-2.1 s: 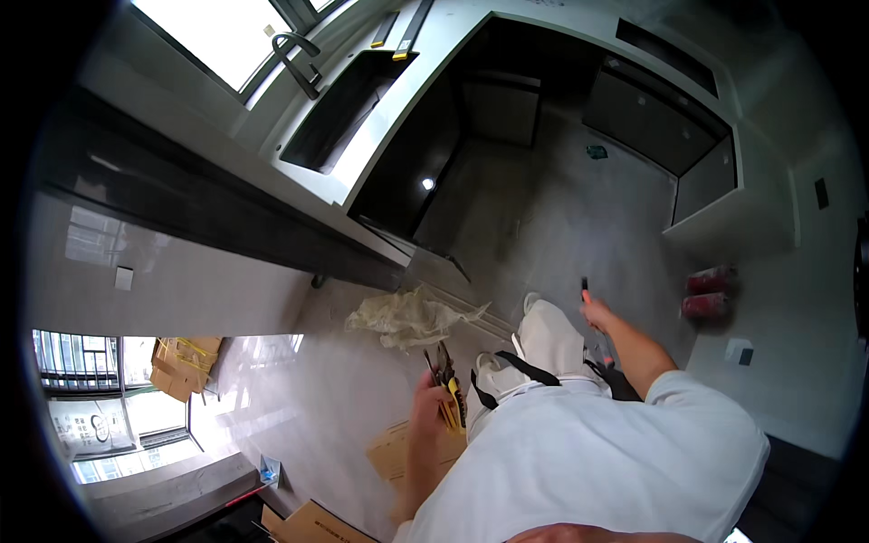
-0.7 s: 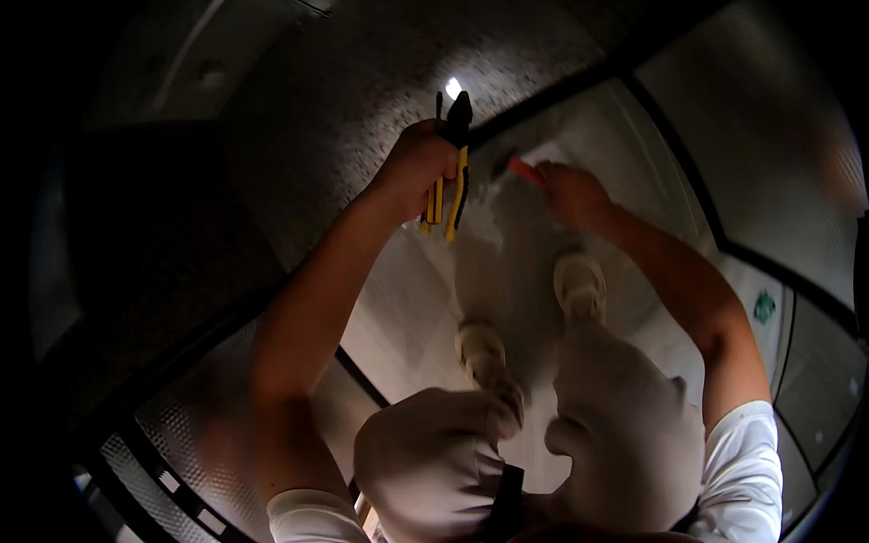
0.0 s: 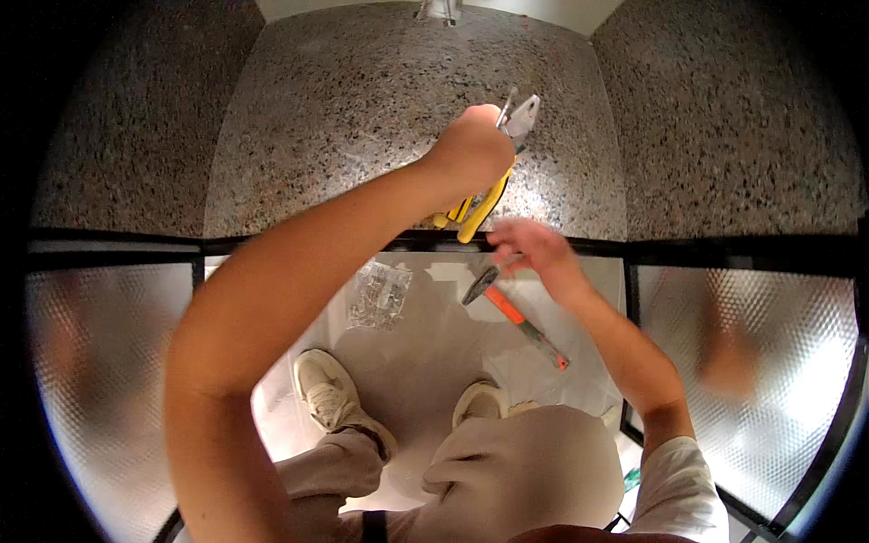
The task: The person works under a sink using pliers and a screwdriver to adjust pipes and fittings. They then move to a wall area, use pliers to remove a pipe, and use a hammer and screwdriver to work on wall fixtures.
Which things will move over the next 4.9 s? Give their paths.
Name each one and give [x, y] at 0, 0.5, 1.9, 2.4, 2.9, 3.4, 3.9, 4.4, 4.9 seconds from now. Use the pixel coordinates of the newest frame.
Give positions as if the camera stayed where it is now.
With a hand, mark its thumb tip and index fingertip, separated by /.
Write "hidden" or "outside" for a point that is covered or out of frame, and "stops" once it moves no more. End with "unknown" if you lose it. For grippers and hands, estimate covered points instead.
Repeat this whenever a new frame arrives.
yellow-handled pliers: [501, 166] [445, 66] outside outside outside outside outside outside outside
yellow and black screwdriver: [462, 206] [438, 103] hidden [327, 106] stops
left hand: [496, 145]/[501, 145] [445, 70]/[443, 66] [360, 113]/[354, 85] outside outside outside outside outside outside
right hand: [513, 223]/[496, 228] [431, 72]/[446, 103] outside outside unknown

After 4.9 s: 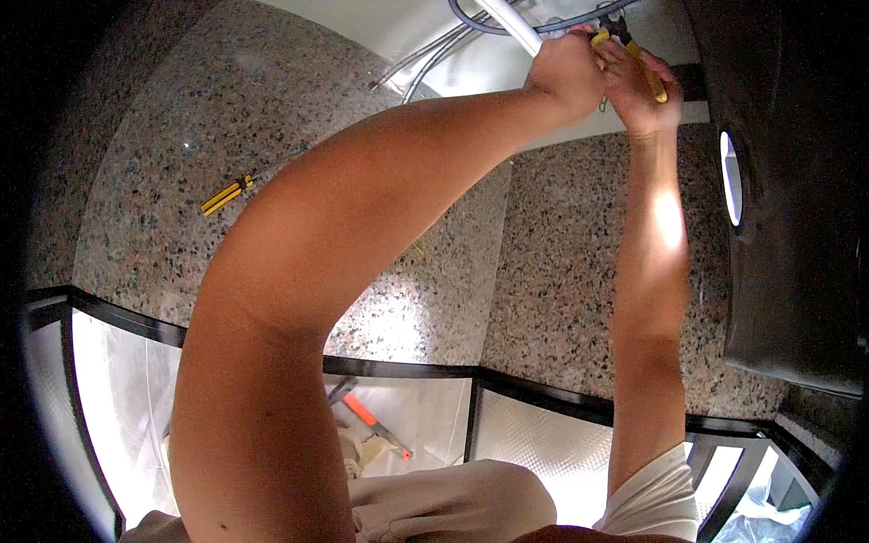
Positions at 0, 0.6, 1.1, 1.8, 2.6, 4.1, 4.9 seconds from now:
yellow-handled pliers: [626, 52] [641, 53] [624, 42] [636, 70] [631, 54] outside outside
left hand: [603, 56]/[594, 46] [615, 65]/[598, 54] [603, 59]/[604, 66] [623, 79]/[610, 72] [608, 48]/[597, 45] outside outside
right hand: [645, 54]/[605, 34] [654, 48]/[631, 30] [627, 33]/[608, 32] [661, 83]/[627, 50] [654, 68]/[656, 60] outside outside

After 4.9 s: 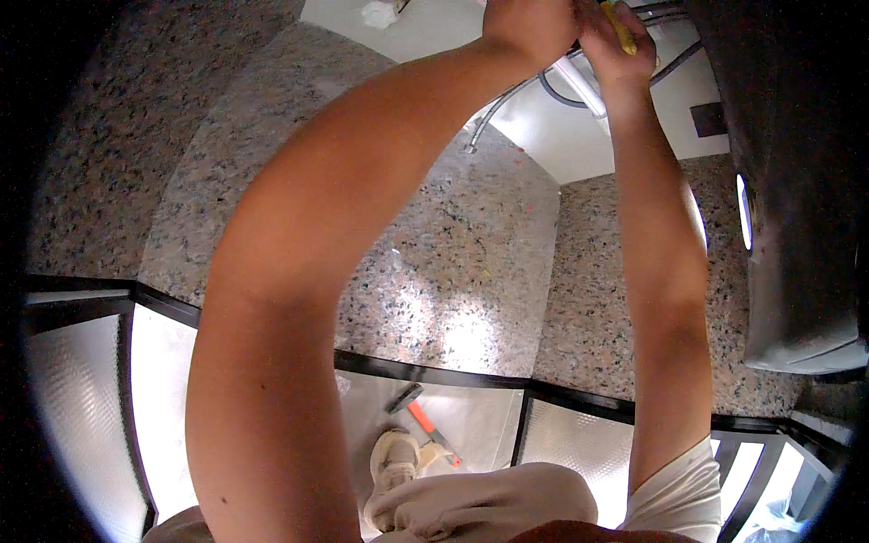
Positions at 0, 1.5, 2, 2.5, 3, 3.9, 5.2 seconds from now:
yellow-handled pliers: [615, 23] [595, 35] [602, 19] [611, 2] [403, 132] stops
left hand: [578, 10]/[574, 2] [596, 30]/[602, 34] [643, 31]/outside [615, 13]/[599, 1] [574, 27]/[573, 24] [275, 151]/[275, 126] [277, 152]/[274, 127]
right hand: [633, 15]/[630, 17] outside outside outside [575, 8]/[566, 9] outside outside

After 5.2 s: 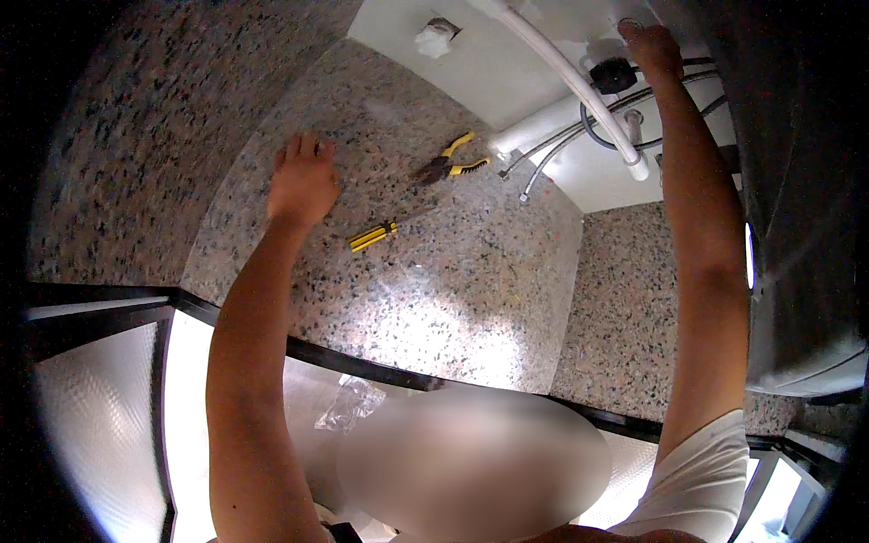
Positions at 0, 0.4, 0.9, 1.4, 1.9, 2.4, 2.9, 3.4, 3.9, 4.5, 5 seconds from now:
right hand: [627, 28]/[642, 26] [625, 26]/[644, 36] [611, 20]/[638, 32] [622, 28]/[642, 37] [642, 30]/[648, 32] [626, 28]/[644, 33] [624, 29]/[646, 36] [627, 26]/[647, 36] [626, 24]/[651, 25] [624, 26]/[638, 23] [629, 31]/[645, 22]

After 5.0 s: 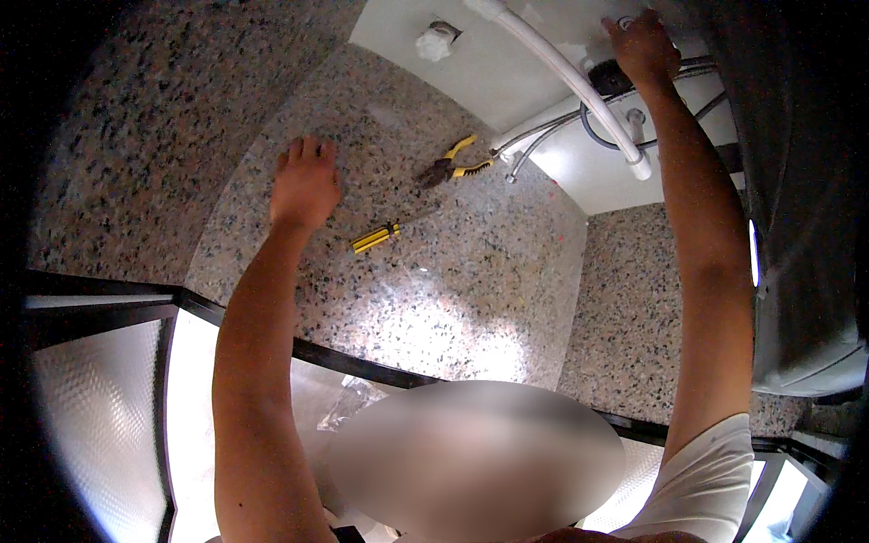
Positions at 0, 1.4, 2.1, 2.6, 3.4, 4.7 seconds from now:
right hand: [629, 30]/[644, 20] [693, 166]/[674, 156] [677, 98]/[669, 96] [675, 101]/[668, 102] [678, 97]/[673, 109] [676, 96]/[675, 109]

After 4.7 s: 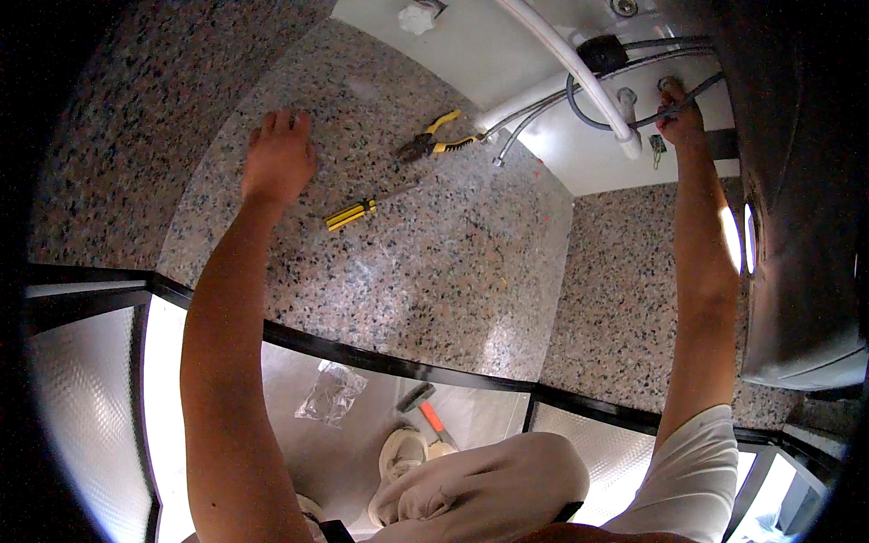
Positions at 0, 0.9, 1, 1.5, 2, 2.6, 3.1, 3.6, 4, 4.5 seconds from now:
right hand: [669, 79]/[668, 92] [676, 78]/[664, 82] [674, 79]/[661, 83] [673, 80]/[663, 86] [669, 81]/[667, 86] [664, 84]/[663, 87] [669, 82]/[663, 84] [672, 79]/[666, 86] [698, 130]/[679, 117] [552, 309]/[543, 313]

